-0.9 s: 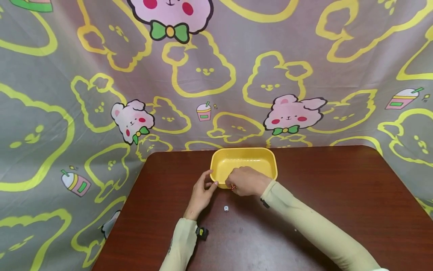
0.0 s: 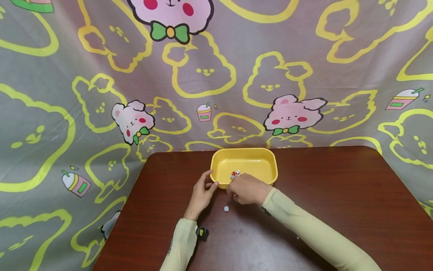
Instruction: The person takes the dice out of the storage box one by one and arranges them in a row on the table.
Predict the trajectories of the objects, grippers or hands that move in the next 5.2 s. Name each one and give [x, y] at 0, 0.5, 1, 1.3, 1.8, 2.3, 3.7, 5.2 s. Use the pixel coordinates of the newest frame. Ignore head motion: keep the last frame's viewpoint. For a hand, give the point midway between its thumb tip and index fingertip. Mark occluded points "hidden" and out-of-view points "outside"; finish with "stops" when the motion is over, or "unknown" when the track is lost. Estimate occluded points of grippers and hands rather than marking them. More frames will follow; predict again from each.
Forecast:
red die with white pips: [235, 196] [235, 200] [235, 204] [235, 206] [236, 209] stops
right hand: [236, 198] [236, 202] [236, 206] [236, 208] [237, 210] [237, 211] [238, 210] [235, 198]

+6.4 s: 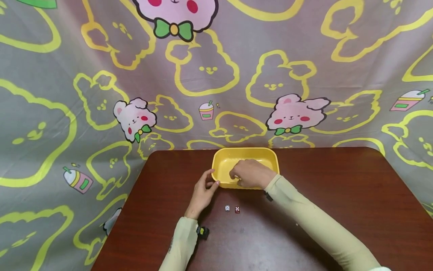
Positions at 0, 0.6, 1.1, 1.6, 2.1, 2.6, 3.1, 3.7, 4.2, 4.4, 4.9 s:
right hand: [236, 182] [238, 177] [238, 174] [239, 172] [237, 170] [235, 169] [234, 170] [234, 170] stops

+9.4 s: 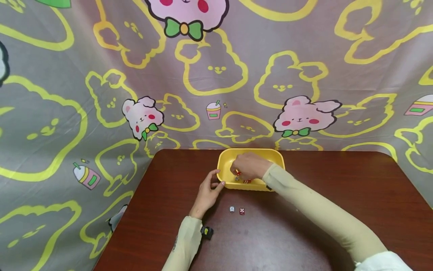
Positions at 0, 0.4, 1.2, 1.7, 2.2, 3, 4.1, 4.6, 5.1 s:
red die with white pips: [237, 172] [239, 176] [241, 184] [244, 192] [248, 198] [251, 207] [252, 211] stops
right hand: [239, 178] [239, 180] [241, 188] [244, 194] [249, 199] [251, 208] [255, 213] stops

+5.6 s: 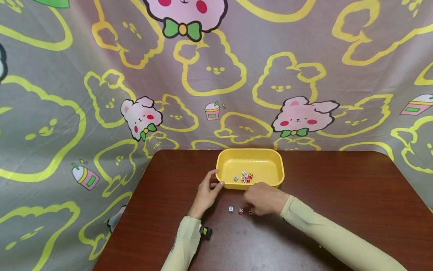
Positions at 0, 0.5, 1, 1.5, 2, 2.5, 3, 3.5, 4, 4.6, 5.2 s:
right hand: [252, 210] [250, 207] [252, 201] [249, 194] [248, 188] [249, 183] [249, 177] [250, 174] stops

